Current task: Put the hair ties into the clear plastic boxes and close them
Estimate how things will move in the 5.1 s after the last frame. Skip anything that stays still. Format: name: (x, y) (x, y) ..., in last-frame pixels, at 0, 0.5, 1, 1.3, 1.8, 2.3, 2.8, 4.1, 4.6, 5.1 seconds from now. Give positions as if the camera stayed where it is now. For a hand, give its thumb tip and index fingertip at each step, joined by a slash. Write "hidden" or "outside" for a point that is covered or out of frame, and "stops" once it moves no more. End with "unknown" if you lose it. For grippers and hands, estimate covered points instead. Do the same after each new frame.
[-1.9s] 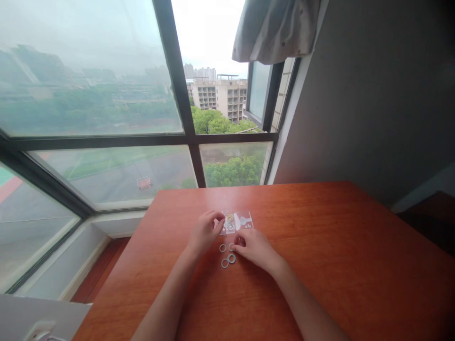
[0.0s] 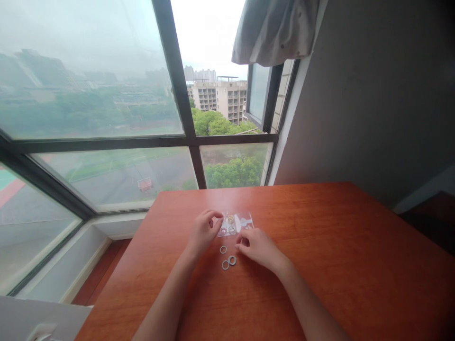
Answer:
small pale blue hair tie: (232, 260) (233, 260) (235, 241) (236, 231) hidden hidden hidden hidden hidden hidden
small pale hair tie: (232, 261) (232, 261) (232, 261) (232, 261) (232, 261) (232, 261) (231, 261) (237, 231) hidden hidden
left hand: (221, 220)/(222, 220) (221, 220)/(222, 221) (223, 220)/(225, 222) (234, 231)/(236, 233) (225, 223)/(228, 224) (223, 222)/(225, 223) (222, 222)/(224, 222) (232, 231)/(235, 233) (225, 225)/(228, 226) (222, 223)/(225, 223)
right hand: (239, 247)/(238, 249) (236, 262)/(237, 261) (237, 241)/(238, 243) (240, 232)/(241, 234) (239, 235)/(240, 237) (238, 249)/(237, 251) (237, 262)/(235, 259) (240, 232)/(241, 234) (240, 235)/(241, 238) (228, 263)/(228, 260)

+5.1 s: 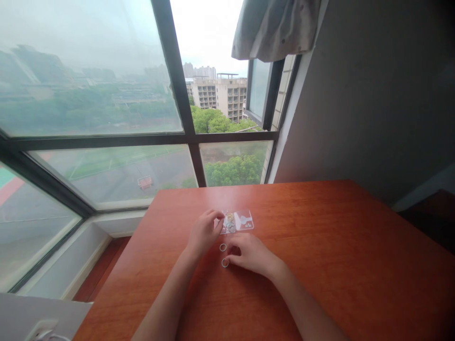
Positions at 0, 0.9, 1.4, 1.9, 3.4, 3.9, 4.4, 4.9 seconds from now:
small pale hair tie: (225, 262) (236, 237) (237, 228) hidden hidden hidden hidden hidden
small pale hair tie: (223, 247) (223, 247) (223, 247) (223, 247) (235, 227) hidden hidden hidden
left hand: (222, 220)/(224, 221) (225, 221)/(227, 222) (233, 228)/(233, 231) (227, 224)/(229, 223) (232, 227)/(234, 228) (222, 218)/(224, 220) (227, 224)/(228, 226) (227, 225)/(227, 228)
right hand: (228, 260)/(228, 257) (239, 237)/(238, 239) (243, 228)/(243, 231) (241, 232)/(241, 235) (239, 228)/(239, 232) (240, 230)/(238, 232) (238, 232)/(236, 235) (238, 232)/(236, 235)

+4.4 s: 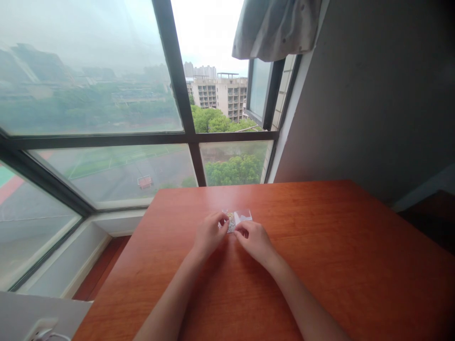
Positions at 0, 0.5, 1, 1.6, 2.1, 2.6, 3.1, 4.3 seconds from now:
left hand: (226, 223)/(228, 225) (226, 224)/(227, 228) (225, 222)/(226, 223) (226, 234)/(224, 209) (228, 234)/(226, 209) (232, 235)/(230, 209) (233, 241)/(232, 215) (235, 239)/(233, 218)
right hand: (237, 232)/(235, 235) (237, 232)/(235, 235) (238, 231)/(236, 234) (249, 222)/(252, 216) (237, 229)/(239, 212) (237, 232)/(229, 225) (238, 238)/(233, 220) (241, 237)/(233, 223)

